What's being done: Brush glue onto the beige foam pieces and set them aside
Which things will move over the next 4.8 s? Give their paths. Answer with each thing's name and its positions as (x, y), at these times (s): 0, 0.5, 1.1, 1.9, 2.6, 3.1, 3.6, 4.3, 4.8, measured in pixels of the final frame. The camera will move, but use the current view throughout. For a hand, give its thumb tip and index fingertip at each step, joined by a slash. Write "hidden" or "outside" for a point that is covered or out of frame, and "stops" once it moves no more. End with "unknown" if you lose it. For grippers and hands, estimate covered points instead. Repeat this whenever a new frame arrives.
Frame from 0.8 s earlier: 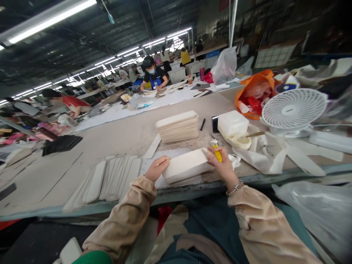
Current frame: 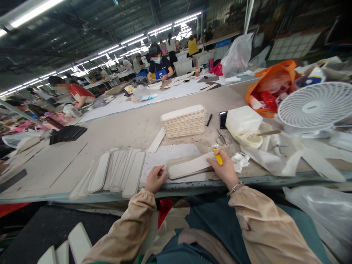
right hand: (209, 158)/(215, 156) (209, 158)/(214, 156) (210, 160)/(208, 156) (207, 163)/(211, 158) (213, 160)/(213, 155) (212, 160)/(212, 157) stops

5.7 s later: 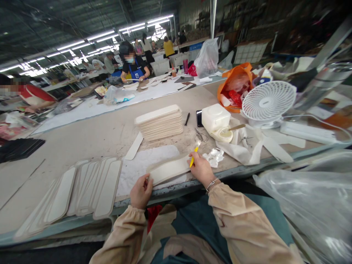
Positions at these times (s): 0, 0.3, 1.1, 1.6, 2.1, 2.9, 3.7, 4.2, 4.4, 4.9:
yellow-handled glue brush: (194, 155) (194, 155) (194, 155) (194, 155) (193, 155) (201, 152) (200, 152) (201, 153) (201, 153) (196, 154)
off-white foam strip: (169, 170) (169, 170) (169, 170) (169, 170) (169, 170) (176, 175) (179, 182) (180, 181) stops
beige rounded backing piece: (169, 169) (169, 169) (169, 169) (169, 169) (169, 169) (178, 176) (181, 183) stops
left hand: (151, 180)/(149, 176) (151, 180)/(150, 175) (151, 180)/(149, 176) (151, 180)/(149, 175) (151, 180)/(149, 175) (171, 179)/(170, 181) (175, 184)/(174, 186) (177, 185)/(175, 187) (178, 186)/(177, 186) (180, 187)/(180, 186)
right hand: (190, 161)/(189, 156) (190, 161)/(190, 156) (190, 161)/(189, 156) (190, 160)/(189, 156) (190, 161)/(189, 156) (190, 155)/(197, 152) (190, 155)/(195, 152) (190, 155)/(196, 152) (191, 155)/(195, 152) (190, 155)/(192, 153)

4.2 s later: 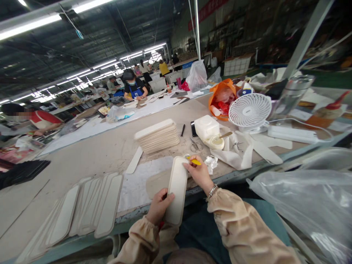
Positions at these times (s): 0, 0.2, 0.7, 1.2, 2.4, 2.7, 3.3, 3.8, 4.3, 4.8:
yellow-handled glue brush: (195, 161) (194, 161) (191, 162) (186, 164) (185, 167) (182, 170) stops
right hand: (185, 164)/(190, 161) (185, 164)/(190, 161) (185, 165)/(187, 163) (182, 166)/(183, 164) (183, 170)/(182, 166) (182, 172)/(179, 170) stops

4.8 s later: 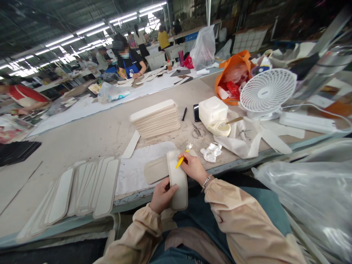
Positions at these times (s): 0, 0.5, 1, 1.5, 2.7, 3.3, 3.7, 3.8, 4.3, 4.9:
yellow-handled glue brush: (182, 158) (182, 158) (181, 158) (182, 158) (195, 151) (197, 148) (197, 150) (197, 151) (195, 139) (177, 95)
off-white foam strip: (178, 180) (177, 179) (178, 177) (178, 178) (179, 182) (178, 181) (173, 184) (172, 184) (161, 170) (148, 107)
beige rounded backing piece: (178, 180) (177, 179) (178, 177) (178, 178) (179, 182) (178, 181) (173, 184) (172, 184) (161, 170) (148, 106)
left hand: (178, 186)/(178, 183) (178, 186)/(177, 183) (179, 188)/(178, 188) (179, 187)/(178, 186) (178, 191)/(184, 187) (179, 207)/(184, 204) (169, 209)/(177, 206) (168, 209)/(176, 206) (147, 194)/(154, 185) (130, 112)/(130, 110)
right hand: (183, 162)/(178, 159) (182, 162)/(177, 158) (181, 162)/(176, 158) (181, 162)/(178, 158) (184, 153)/(191, 150) (186, 151)/(194, 148) (186, 153)/(193, 149) (185, 153)/(192, 149) (183, 142)/(191, 138) (167, 97)/(173, 95)

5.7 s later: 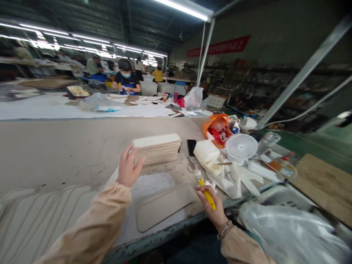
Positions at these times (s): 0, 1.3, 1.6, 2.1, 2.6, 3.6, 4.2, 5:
yellow-handled glue brush: (206, 192) (234, 169) (236, 171) (229, 183) (161, 207) (180, 202) (173, 214) (208, 198)
left hand: (145, 157)/(140, 147) (154, 221)/(151, 200) (149, 227)/(148, 202) (149, 230)/(145, 200) (149, 231)/(143, 197) (150, 230)/(143, 197) stops
right hand: (200, 194)/(201, 192) (234, 164)/(229, 169) (230, 166)/(228, 170) (225, 177)/(221, 179) (157, 206)/(157, 207) (177, 200)/(177, 200) (169, 212)/(168, 213) (202, 195)/(203, 197)

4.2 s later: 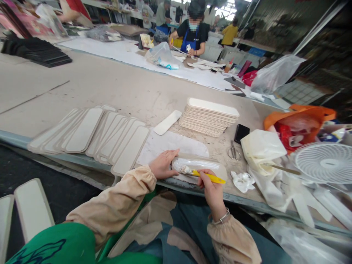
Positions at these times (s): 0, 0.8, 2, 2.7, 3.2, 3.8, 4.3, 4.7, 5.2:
yellow-handled glue brush: (203, 175) (245, 184) (203, 169) (237, 182) (213, 179) (246, 188) (244, 189) (240, 191) (238, 192)
left hand: (178, 175)/(181, 150) (178, 174)/(181, 152) (177, 174)/(180, 150) (178, 174)/(181, 151) (178, 173)/(181, 152) (178, 174)/(181, 154) (178, 174)/(181, 154) (178, 173)/(181, 154) (178, 173)/(181, 158)
right hand: (201, 171)/(199, 173) (240, 179)/(238, 180) (200, 166)/(198, 168) (232, 175)/(231, 176) (210, 177)/(207, 176) (242, 182)/(240, 182) (240, 184)/(239, 184) (236, 185)/(234, 185) (234, 186)/(231, 185)

